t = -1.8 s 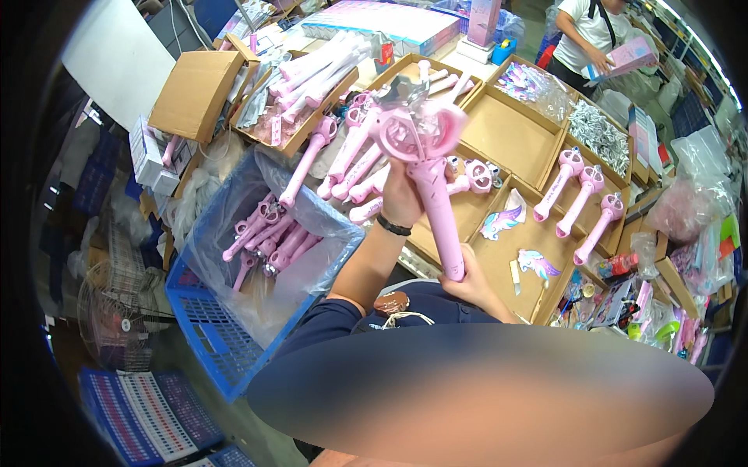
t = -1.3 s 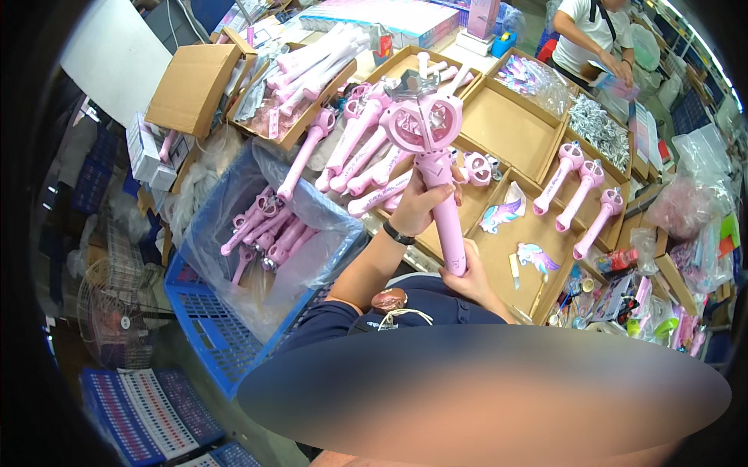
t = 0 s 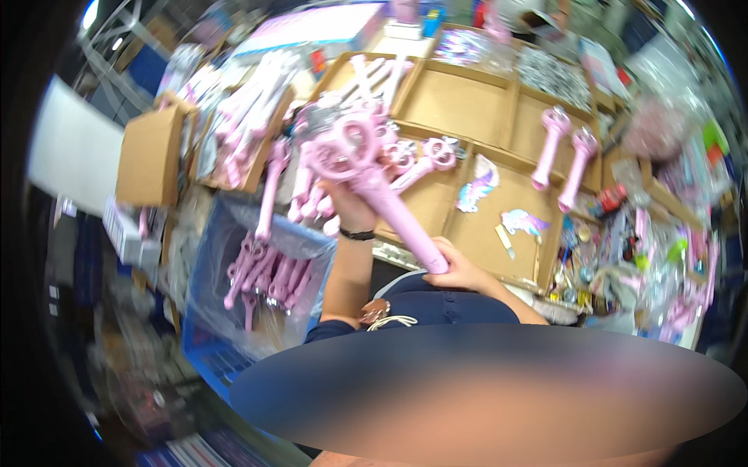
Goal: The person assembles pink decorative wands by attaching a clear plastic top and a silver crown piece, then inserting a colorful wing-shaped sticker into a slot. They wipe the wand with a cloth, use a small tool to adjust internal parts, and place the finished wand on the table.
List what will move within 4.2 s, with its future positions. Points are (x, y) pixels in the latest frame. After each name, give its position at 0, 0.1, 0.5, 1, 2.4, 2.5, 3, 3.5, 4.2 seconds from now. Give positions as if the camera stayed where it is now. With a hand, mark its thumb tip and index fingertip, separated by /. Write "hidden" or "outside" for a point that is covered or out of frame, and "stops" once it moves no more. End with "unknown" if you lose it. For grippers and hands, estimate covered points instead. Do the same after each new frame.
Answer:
pink wand with silver crown: (374, 189) (371, 186) (392, 182) (407, 180) (437, 174) (440, 173) (416, 169) (430, 176) (452, 189)
left hand: (313, 182)/(361, 141) (315, 185)/(361, 143) (410, 192)/(405, 170) (423, 188)/(420, 164) (385, 137)/(388, 122) (387, 135)/(394, 121) (362, 136)/(414, 124) (358, 153)/(390, 134) (355, 166)/(404, 150)
right hand: (427, 279)/(419, 247) (424, 278)/(417, 245) (426, 274)/(423, 241) (437, 272)/(435, 242) (437, 186)/(437, 190) (441, 185)/(441, 189) (423, 185)/(423, 190) (432, 192)/(433, 195) (452, 204)/(447, 206)

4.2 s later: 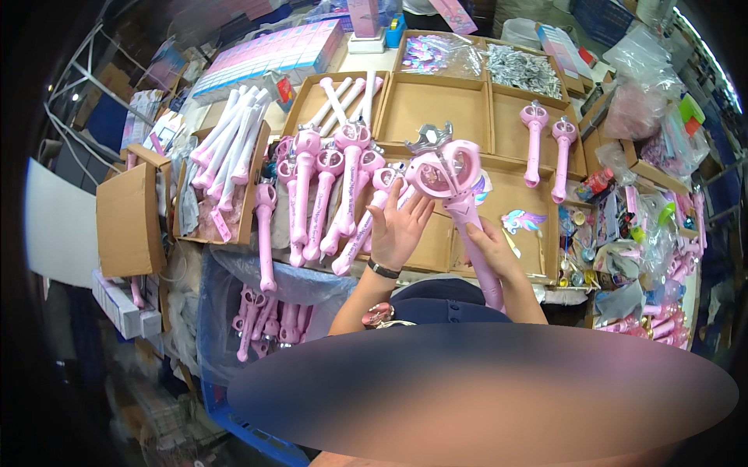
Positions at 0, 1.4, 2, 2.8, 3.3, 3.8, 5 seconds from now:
pink wand with silver crown: (463, 210) (482, 225) (455, 218) (357, 217) (408, 216) (420, 219) (427, 207)
colorful wing-shaped sticker: (483, 189) (483, 189) (483, 189) (477, 195) (447, 208) (492, 185) (504, 199)
left hand: (367, 207)/(407, 179) (444, 218)/(462, 184) (426, 199)/(447, 185) (324, 186)/(377, 181) (382, 180)/(429, 185) (413, 184)/(438, 196) (436, 215)/(413, 167)
right hand: (468, 226)/(459, 227) (491, 237)/(477, 245) (472, 230)/(460, 232) (473, 221)/(475, 212) (462, 211)/(453, 198) (469, 204)/(462, 213) (458, 197)/(447, 213)

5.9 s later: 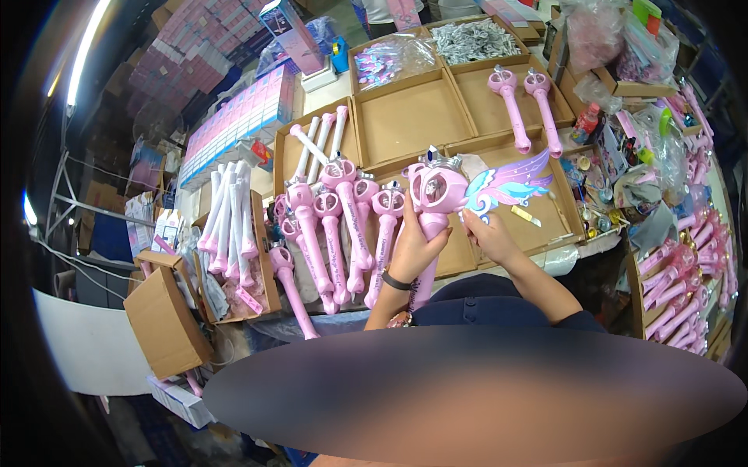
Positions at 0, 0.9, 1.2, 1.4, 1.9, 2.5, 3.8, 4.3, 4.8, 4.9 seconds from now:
pink wand with silver crown: (434, 225) (424, 169) (411, 179) (414, 184) (399, 184) (482, 122) (471, 109) (475, 101) (478, 109) (480, 123)
colorful wing-shaped sticker: (506, 187) (501, 219) stops
left hand: (444, 231)/(407, 191) (432, 188)/(434, 167) (424, 192)/(426, 181) (425, 196)/(427, 187) (343, 178)/(384, 148) (438, 292)/(426, 280) (483, 245)/(484, 230) (468, 230)/(470, 215) (468, 270)/(456, 258) (463, 264)/(450, 251)
right hand: (466, 211)/(466, 233) (441, 253)/(450, 228) (447, 257)/(453, 233) (447, 258)/(454, 234) (449, 263)/(453, 235) (479, 160)/(489, 159) (446, 274)/(431, 246) (481, 133)/(493, 123) (477, 145)/(483, 143) (486, 175)/(492, 165)

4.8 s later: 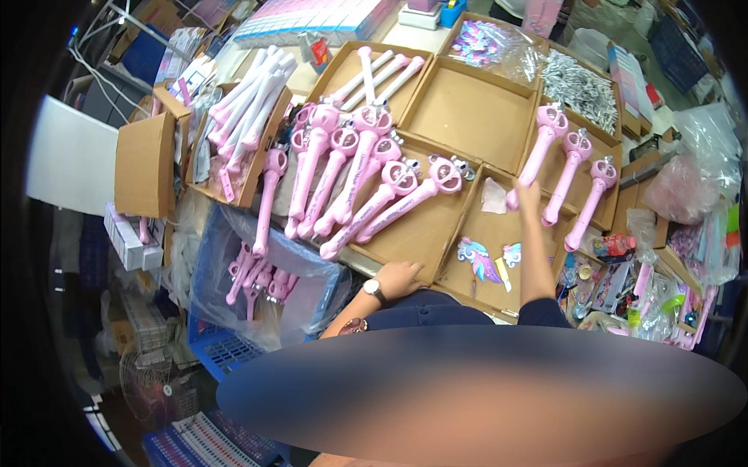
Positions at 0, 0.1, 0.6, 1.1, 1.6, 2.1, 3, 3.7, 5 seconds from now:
pink wand with silver crown: (538, 154) (529, 170) (451, 252) (421, 251) (322, 228) (409, 267) (418, 273) (423, 278) (441, 290)
grey cloth: (585, 371) (585, 371) (585, 371) (585, 371) (585, 371) (591, 370) (591, 373) (605, 409) (590, 432)
plastic bottle with red label: hidden hidden hidden hidden hidden hidden hidden (589, 371) (582, 392)
left hand: (422, 283)/(421, 266) (422, 275)/(420, 256) (442, 238)/(412, 184) (397, 223)/(411, 198) (320, 200)/(337, 197) (388, 229)/(398, 247) (397, 236)/(405, 254) (397, 241)/(403, 262) (410, 259)/(412, 273)
right hand: (513, 181)/(520, 182) (501, 214)/(512, 209) (464, 331)/(476, 301) (444, 324)/(455, 296) (514, 323)/(517, 321) (595, 393)/(594, 386) (597, 391)/(593, 385) (611, 423)/(606, 421) (595, 423)/(590, 426)

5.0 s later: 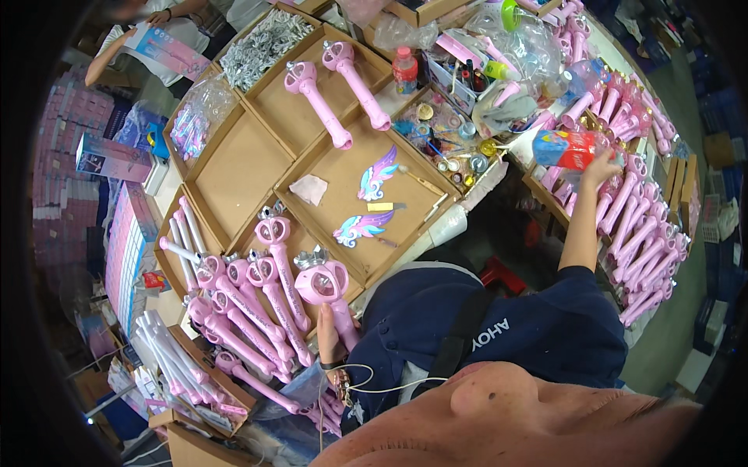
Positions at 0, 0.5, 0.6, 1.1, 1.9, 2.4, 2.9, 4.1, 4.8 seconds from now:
pink wand with silver crown: (335, 307) (331, 316) (331, 317) (320, 326) (301, 341) (302, 335) (301, 337) (293, 323) (298, 322)
grey cloth: (616, 156) (576, 133) (581, 131) (496, 52) (280, 323) (280, 300) (292, 317) (426, 225) (531, 156)
plastic bottle with red label: (568, 148) (543, 137) (540, 137) (547, 132) stops
left hand: (321, 304)/(340, 304) (321, 313)/(342, 314) (322, 313)/(343, 314) (320, 314)/(334, 310) (308, 305)/(309, 279) (314, 298)/(314, 272) (312, 299)/(321, 277) (292, 301)/(324, 301) (291, 306)/(318, 303)
right hand: (609, 147)/(611, 151) (560, 119)/(578, 129) (556, 115)/(572, 124) (472, 55)/(500, 49) (327, 279)/(310, 288) (334, 267)/(320, 275) (336, 271)/(323, 278) (453, 188)/(452, 198) (578, 141)/(568, 133)

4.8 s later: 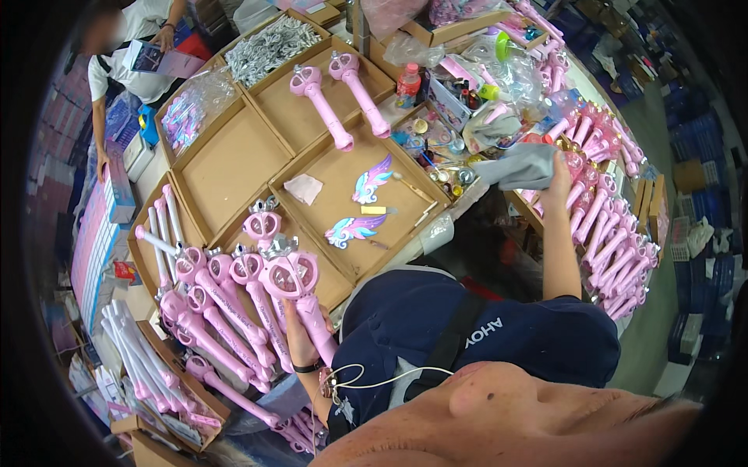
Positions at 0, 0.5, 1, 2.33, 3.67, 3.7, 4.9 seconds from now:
pink wand with silver crown: (305, 304) (315, 293) (309, 298) (262, 242) (283, 122) stops
pink wand with silver crown: (220, 298) (220, 298) (220, 298) (220, 298) (192, 294) (187, 298) (246, 336)
small screwdriver: (376, 244) (376, 244) (376, 244) (376, 244) (376, 244) (376, 244) (303, 260)
grey cloth: (517, 167) (564, 127) (521, 154) (516, 157) stops
left hand: (285, 298)/(313, 297) (294, 290)/(318, 288) (289, 293)/(314, 292) (205, 265)/(227, 227) (228, 311)/(207, 303) (222, 320)/(208, 305) (260, 336)/(253, 315)
right hand: (558, 153)/(549, 148) (594, 124)/(586, 117) (529, 173)/(526, 175) (340, 279)/(328, 257) (406, 228)/(408, 223) (401, 231)/(404, 225) (330, 266)/(319, 259)

